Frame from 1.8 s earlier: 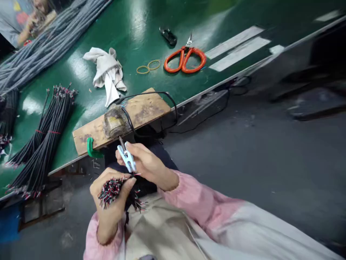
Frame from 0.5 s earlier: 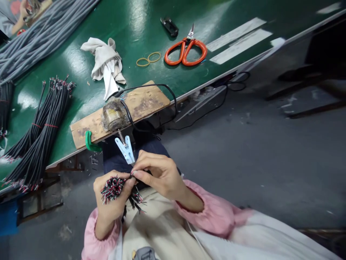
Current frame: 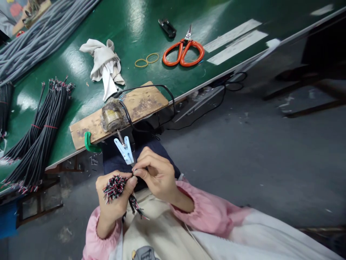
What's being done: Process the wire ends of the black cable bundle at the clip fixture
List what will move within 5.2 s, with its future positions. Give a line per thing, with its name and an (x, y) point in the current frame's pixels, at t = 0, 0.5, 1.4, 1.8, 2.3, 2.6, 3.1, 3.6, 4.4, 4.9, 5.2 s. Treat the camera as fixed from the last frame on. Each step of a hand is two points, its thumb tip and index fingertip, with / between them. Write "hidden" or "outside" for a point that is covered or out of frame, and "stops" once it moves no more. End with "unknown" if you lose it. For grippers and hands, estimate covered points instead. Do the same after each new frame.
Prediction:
black cable bundle with red and white wire ends: (115, 188) (111, 187) (116, 188) (111, 187) (114, 186) (115, 186) (106, 191) (110, 186) (113, 191) (109, 187) (112, 189)
left hand: (134, 176)/(136, 182) (133, 175)/(133, 178) (134, 172)/(134, 176) (128, 169)/(130, 175) (132, 173)/(136, 177) (140, 179)/(138, 180) (127, 172)/(127, 177) (129, 168)/(129, 170) (130, 176)/(131, 179) (124, 175)/(124, 179) (130, 177)/(129, 181)
right hand: (132, 169)/(134, 177) (136, 166)/(132, 171) (134, 163)/(134, 172) (133, 163)/(134, 171) (137, 169)/(134, 176) (139, 171)/(139, 178) (127, 134)/(113, 155) (124, 133)/(115, 151) (138, 168)/(131, 173) (135, 187)/(133, 199) (130, 170)/(128, 175)

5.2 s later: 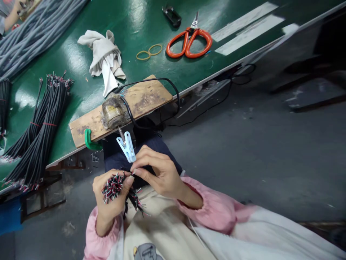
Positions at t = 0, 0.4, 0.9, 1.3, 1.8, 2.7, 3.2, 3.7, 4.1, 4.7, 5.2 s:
left hand: (131, 175)/(130, 179) (129, 172)/(130, 176) (135, 175)/(136, 182) (129, 171)/(128, 176) (131, 167)/(131, 171) (136, 172)/(135, 176) (133, 173)/(136, 176) (133, 174)/(136, 180) (137, 177)/(139, 183) (138, 175)/(138, 178) (134, 177)/(135, 181)
right hand: (132, 169)/(129, 173) (135, 166)/(131, 173) (138, 175)/(137, 179) (127, 133)/(118, 151) (134, 132)/(121, 148) (138, 160)/(143, 171) (143, 161)/(137, 167) (140, 165)/(135, 172) (140, 168)/(138, 179) (138, 167)/(137, 174) (129, 139)/(131, 153)

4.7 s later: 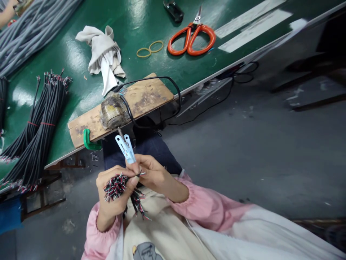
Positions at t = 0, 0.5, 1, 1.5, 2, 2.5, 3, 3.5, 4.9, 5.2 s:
black cable bundle with red and white wire ends: (116, 188) (110, 192) (109, 181) (116, 185) (116, 185) (112, 183) (114, 191) (111, 191) (109, 181) (113, 186)
left hand: (138, 176)/(137, 179) (134, 178)/(134, 182) (129, 166)/(130, 172) (135, 173)/(136, 176) (133, 175)/(135, 178) (131, 175)/(123, 177) (137, 183)/(132, 188) (133, 176)/(133, 182) (132, 167)/(132, 172) (136, 174)/(135, 179)
right hand: (138, 168)/(137, 175) (129, 140)/(130, 154) (125, 133)/(117, 157) (133, 168)/(139, 172) (137, 175)/(136, 177) (145, 175)/(146, 180) (134, 175)/(127, 176) (137, 168)/(132, 176) (129, 126)/(121, 152) (138, 150)/(139, 163)

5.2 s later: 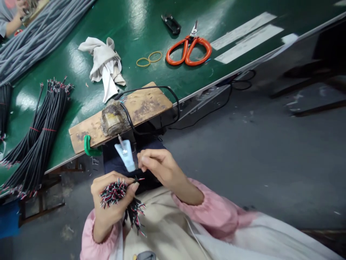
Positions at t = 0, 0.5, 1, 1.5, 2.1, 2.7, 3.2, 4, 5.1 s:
black cable bundle with red and white wire ends: (114, 194) (111, 186) (114, 195) (111, 195) (111, 191) (112, 191) (112, 192) (114, 194) (109, 190)
left hand: (136, 181)/(136, 187) (127, 176)/(123, 180) (136, 184)/(131, 197) (130, 183)/(132, 194) (130, 178)/(131, 183) (129, 177)/(132, 182) (129, 177)/(132, 181) (140, 186)/(139, 189) (129, 175)/(129, 179)
right hand: (138, 157)/(139, 170) (144, 183)/(141, 186) (130, 181)/(131, 187) (131, 180)/(128, 184) (133, 175)/(130, 181) (133, 172)/(132, 181) (131, 172)/(133, 180) (140, 181)/(138, 185) (123, 144)/(119, 160)

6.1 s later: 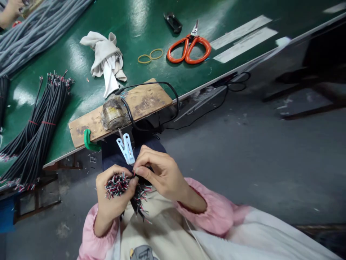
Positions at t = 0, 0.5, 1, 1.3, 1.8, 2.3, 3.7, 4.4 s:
black cable bundle with red and white wire ends: (117, 186) (112, 186) (112, 186) (105, 188) (109, 181) (116, 190) (115, 188) (110, 186)
left hand: (136, 176)/(133, 179) (130, 172)/(134, 177) (137, 179)/(137, 182) (127, 172)/(127, 177) (130, 168)/(130, 172) (135, 177)/(136, 181) (136, 177)/(136, 182) (132, 175)/(132, 180)
right hand: (132, 168)/(134, 176) (133, 168)/(133, 173) (132, 162)/(131, 167) (124, 131)/(118, 152) (131, 131)/(120, 151) (141, 171)/(134, 171) (137, 167)/(137, 174) (133, 178)/(129, 175)

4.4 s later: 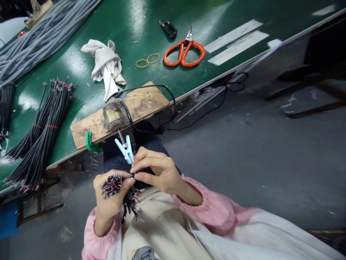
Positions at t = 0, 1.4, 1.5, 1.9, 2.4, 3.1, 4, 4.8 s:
black cable bundle with red and white wire ends: (112, 186) (109, 192) (109, 192) (111, 191) (111, 190) (107, 188) (108, 178) (116, 187)
left hand: (133, 175)/(133, 180) (128, 178)/(125, 192) (128, 178)/(124, 193) (130, 178)/(127, 190) (131, 177)/(126, 193) (133, 178)/(129, 191) (134, 166)/(130, 171) (137, 178)/(134, 183)
right hand: (134, 177)/(129, 175) (133, 170)/(131, 177) (132, 166)/(130, 172) (131, 168)/(130, 177) (133, 170)/(128, 176) (131, 178)/(128, 178) (126, 132)/(119, 155) (132, 173)/(132, 178)

